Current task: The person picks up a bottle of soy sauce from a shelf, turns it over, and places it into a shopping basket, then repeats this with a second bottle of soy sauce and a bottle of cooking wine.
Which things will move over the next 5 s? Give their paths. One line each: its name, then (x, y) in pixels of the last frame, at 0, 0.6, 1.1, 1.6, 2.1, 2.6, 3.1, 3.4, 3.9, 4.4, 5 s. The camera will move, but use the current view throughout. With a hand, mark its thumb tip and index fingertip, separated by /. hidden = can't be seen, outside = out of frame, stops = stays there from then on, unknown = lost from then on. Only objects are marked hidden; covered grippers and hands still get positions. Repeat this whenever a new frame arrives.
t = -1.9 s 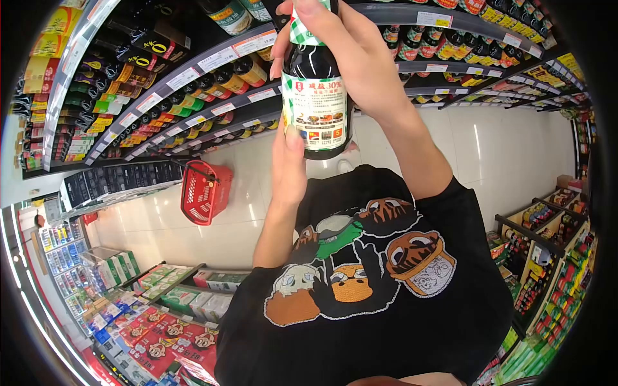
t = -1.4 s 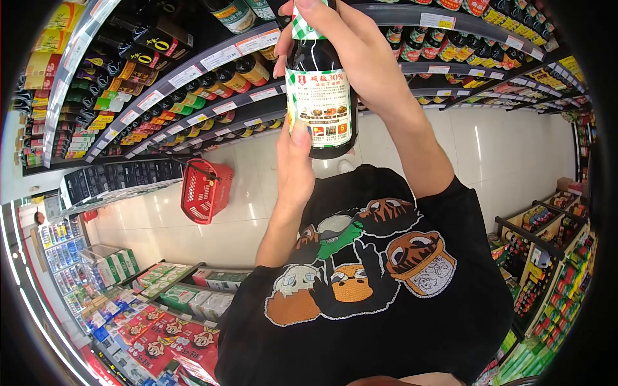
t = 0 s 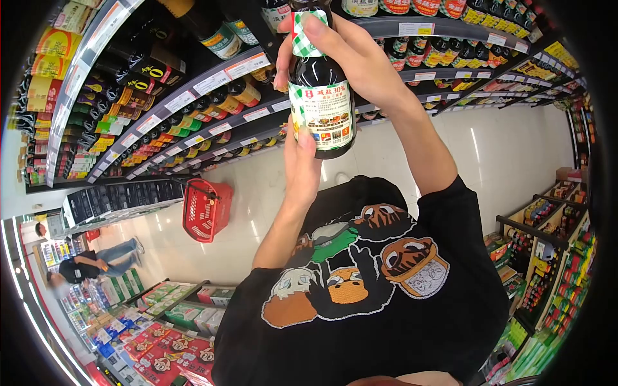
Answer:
dark soy sauce bottle with red cap and green-white label: (320, 93) (352, 92) (342, 80) (340, 82) (339, 84) (331, 85) (336, 100) (341, 106) (282, 156) (179, 263) (150, 261)
left hand: (301, 131)/(309, 100) (289, 109)/(337, 93) (334, 114)/(349, 99) (330, 115)/(340, 95) (326, 116)/(348, 104) (296, 107)/(344, 95) (282, 116)/(367, 125) (284, 125)/(360, 135) (254, 153)/(287, 134) (196, 239)/(210, 239) (166, 250)/(168, 241)
right hand: (304, 21)/(287, 39) outside/(329, 14) (317, 2)/(311, 27) outside/(305, 21) (312, 3)/(303, 21) (308, 18)/(306, 28) (335, 44)/(309, 49) (334, 83)/(320, 74) (255, 175)/(261, 136) (180, 272)/(172, 264) (157, 268)/(152, 260)

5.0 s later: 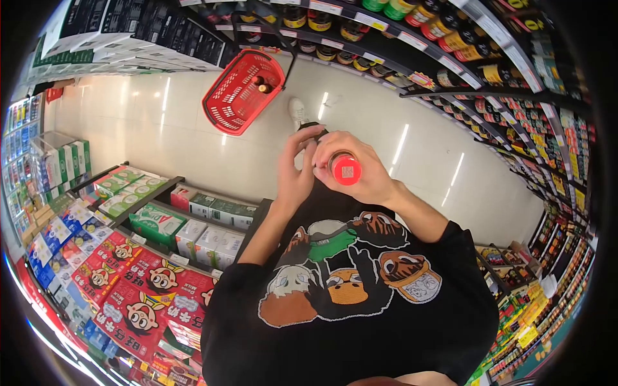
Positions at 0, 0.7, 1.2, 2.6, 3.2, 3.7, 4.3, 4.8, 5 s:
dark soy sauce bottle with red cap and green-white label: (336, 166) (206, 107) (199, 93) (248, 93) (248, 94) (244, 92) (244, 92) (250, 97) (252, 99)
left hand: (310, 143)/(316, 128) (233, 114)/(219, 88) (210, 105)/(202, 82) (248, 91)/(252, 94) (246, 92)/(251, 93) (222, 127)/(229, 128) (214, 139)/(222, 141) (217, 122)/(224, 121) (244, 104)/(246, 97)
right hand: (320, 182)/(321, 160) (201, 113)/(195, 93) (194, 102)/(194, 84) (244, 95)/(245, 92) (242, 93)/(243, 92) (268, 53)/(271, 48) (263, 42)/(274, 45) (259, 81)/(271, 86) (268, 90)/(279, 96)

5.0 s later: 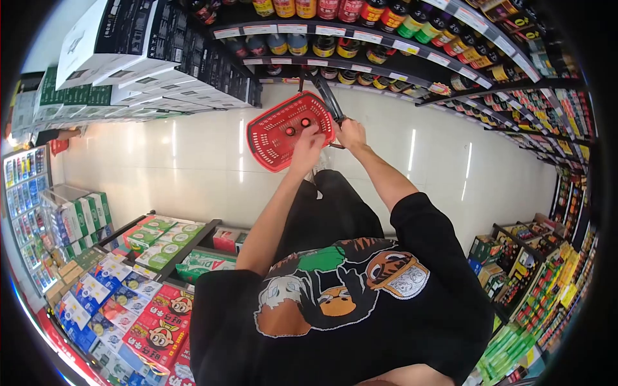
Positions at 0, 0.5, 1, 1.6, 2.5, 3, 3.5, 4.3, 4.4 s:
dark soy sauce bottle with red cap and green-white label: (290, 131) (298, 137) (309, 141) (306, 143) (369, 144) (391, 147) (414, 150) (444, 154) (445, 153)
red shopping basket with black handle: (289, 132) (296, 138) (303, 142) (308, 145) (365, 147) (389, 149) (412, 151) (443, 157) (445, 156)
left hand: (322, 136)/(318, 129) (370, 134)/(365, 137) (406, 157)/(401, 161) (411, 158)/(401, 162) (466, 163)/(456, 158) (478, 163)/(470, 158) (494, 171)/(490, 164) (514, 171)/(511, 165) (515, 170)/(512, 163)
right hand: (332, 121)/(341, 125) (352, 159)/(358, 158) (466, 190)/(459, 187) (517, 192)/(512, 192) (535, 177)/(535, 184) (544, 188)/(545, 192) (549, 186)/(549, 191) (560, 173)/(559, 176) (562, 167)/(560, 168)

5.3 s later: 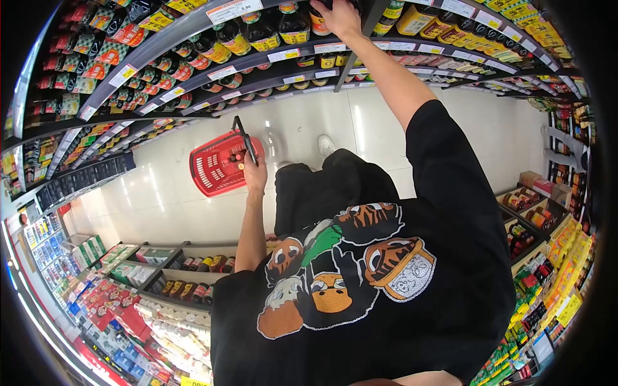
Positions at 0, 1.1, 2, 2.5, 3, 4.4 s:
dark soy sauce bottle with red cap and green-white label: (233, 157) (233, 159) (235, 159) (247, 159) (278, 150) (317, 140)
red shopping basket with black handle: (222, 163) (222, 163) (225, 163) (241, 165) (271, 155) (308, 145)
left hand: (260, 155)/(251, 149) (262, 152)/(259, 147) (266, 152)/(266, 150) (300, 158)/(289, 155) (323, 149)/(311, 148) (348, 142)/(336, 138)
right hand: (312, 5)/(326, 8) (316, 5)/outside (367, 50)/(366, 38) (417, 34)/(418, 22) (423, 27)/(424, 12) (424, 7)/outside

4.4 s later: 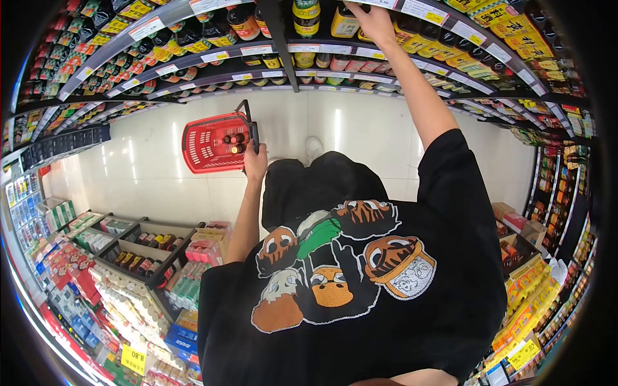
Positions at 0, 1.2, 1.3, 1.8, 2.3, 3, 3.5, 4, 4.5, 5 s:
dark soy sauce bottle with red cap and green-white label: (227, 139) (230, 138) (230, 138) (233, 136) (241, 129) (247, 124) stops
red shopping basket with black handle: (217, 143) (219, 142) (219, 142) (222, 139) (231, 130) (239, 126) stops
cooking wine bottle with yellow label and gold cap: (347, 19) (344, 22) (343, 22) (355, 35) (360, 90) (355, 111) (354, 118) (348, 116) (334, 116) (349, 120)
left hand: (262, 143)/(256, 138) (261, 139)/(256, 134) (262, 138)/(258, 133) (267, 127)/(266, 124) (278, 89)/(279, 90) (304, 77)/(303, 76) (308, 79)/(304, 78) (318, 115)/(339, 110) (281, 101)/(361, 117) (292, 104)/(374, 115)
right hand: (348, 3)/outside (334, 12)/(340, 7) (334, 12)/(337, 6) (359, 24)/(357, 20) (371, 77)/(367, 72) (360, 102)/(358, 98) (358, 110)/(356, 106) (352, 80)/(343, 85) (395, 25)/(290, 33) (405, 45)/(310, 47)

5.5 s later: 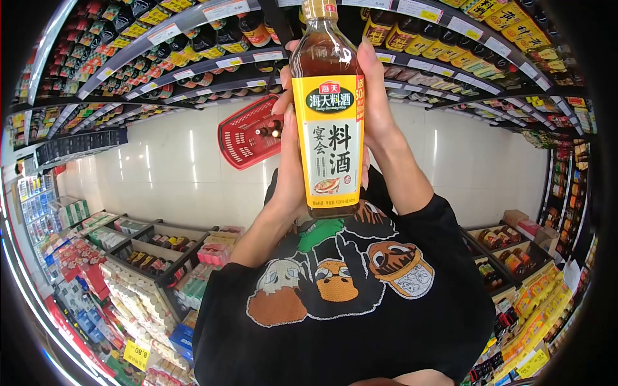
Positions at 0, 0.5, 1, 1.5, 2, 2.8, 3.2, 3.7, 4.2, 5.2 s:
cooking wine bottle with yellow label and gold cap: (329, 120) (263, 150) (216, 163) (205, 171) (196, 177) (192, 184) (191, 183) (186, 180) (184, 177) (185, 163)
left hand: (266, 113)/(352, 120) (218, 146)/(307, 148) (248, 223)/(229, 167) (232, 220)/(220, 180) (220, 228)/(216, 181) (190, 231)/(226, 196) (194, 227)/(225, 196) (187, 224)/(222, 196) (183, 221)/(216, 194) (166, 179)/(220, 187)
right hand: (365, 40)/(289, 50) (294, 60)/(233, 74) (201, 126)/(206, 108) (186, 143)/(196, 126) (186, 160)/(173, 139) (182, 144)/(174, 131) (178, 147)/(170, 149) (176, 135)/(166, 138) (172, 132)/(165, 133) (190, 87)/(149, 120)

